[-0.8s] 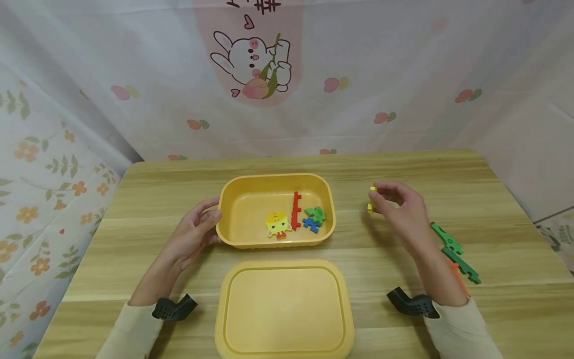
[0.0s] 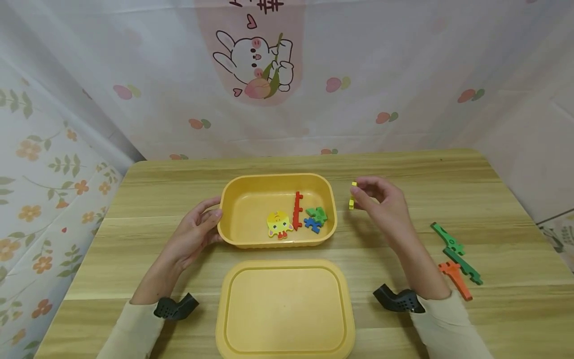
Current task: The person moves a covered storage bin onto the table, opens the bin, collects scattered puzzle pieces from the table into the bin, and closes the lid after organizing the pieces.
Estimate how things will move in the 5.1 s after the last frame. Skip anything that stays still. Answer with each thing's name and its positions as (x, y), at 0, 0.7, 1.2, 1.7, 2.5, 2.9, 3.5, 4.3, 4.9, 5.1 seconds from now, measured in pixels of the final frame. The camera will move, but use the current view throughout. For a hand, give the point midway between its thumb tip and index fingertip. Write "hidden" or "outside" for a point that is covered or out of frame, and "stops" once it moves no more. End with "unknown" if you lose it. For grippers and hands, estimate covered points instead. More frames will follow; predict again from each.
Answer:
yellow puzzle piece: (352, 195) (336, 195) (327, 194) (319, 193) (309, 195) (308, 200) (300, 217) stops
right hand: (356, 185) (339, 185) (329, 185) (320, 188) (307, 194) (303, 199) (302, 198) (314, 196) (333, 199) (341, 200)

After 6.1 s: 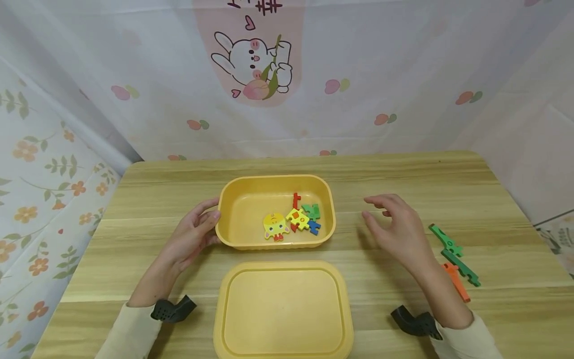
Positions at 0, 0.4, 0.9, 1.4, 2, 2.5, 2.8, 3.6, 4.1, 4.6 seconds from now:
right hand: (368, 208) (374, 212) (394, 220) (415, 228) (432, 236) (441, 246) (445, 250) (453, 254) (451, 252) (449, 243)

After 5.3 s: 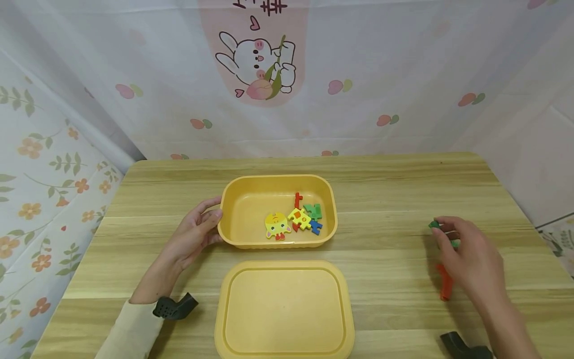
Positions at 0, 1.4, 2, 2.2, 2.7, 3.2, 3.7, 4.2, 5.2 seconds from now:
long dark green puzzle piece: (445, 232) (384, 215) (369, 207) (359, 205) (345, 202) (334, 197) (325, 196) (318, 192) (302, 201)
right hand: (439, 227) (387, 204) (372, 192) (362, 189) (347, 186) (337, 183) (327, 183) (318, 187) (314, 194)

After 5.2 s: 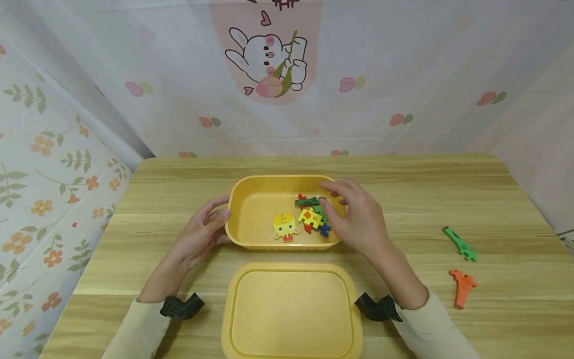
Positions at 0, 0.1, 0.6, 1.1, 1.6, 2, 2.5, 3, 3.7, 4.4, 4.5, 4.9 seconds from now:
right hand: (323, 195) (325, 198) (340, 208) (353, 218) (368, 226) (385, 236) (407, 250) (429, 266) (444, 274) (465, 283) stops

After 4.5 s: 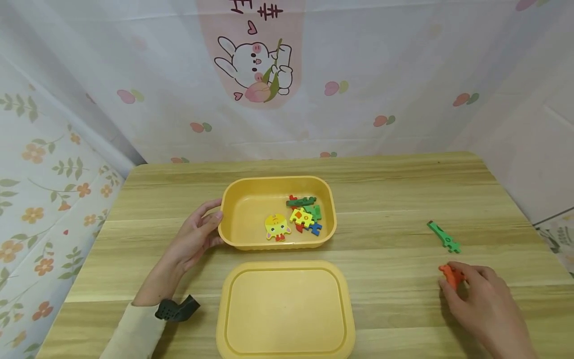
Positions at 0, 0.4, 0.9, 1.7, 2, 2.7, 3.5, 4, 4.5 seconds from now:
orange puzzle piece: (451, 278) (449, 278) (443, 271) (423, 256) (414, 255) (399, 243) (380, 230) (371, 223) (360, 215)
right hand: (452, 274) (450, 274) (445, 270) (424, 254) (415, 249) (402, 235) (384, 222) (376, 215) (363, 208)

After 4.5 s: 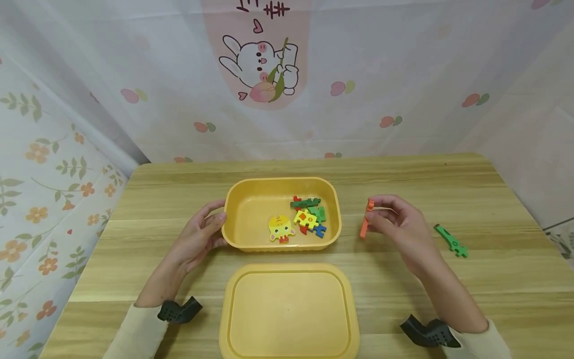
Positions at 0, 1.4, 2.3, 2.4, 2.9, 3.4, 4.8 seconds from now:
orange puzzle piece: (367, 218) (330, 201) (313, 202) (312, 203) (307, 237) stops
right hand: (369, 210) (333, 191) (312, 201) (310, 202) (315, 202) (327, 204) (377, 221)

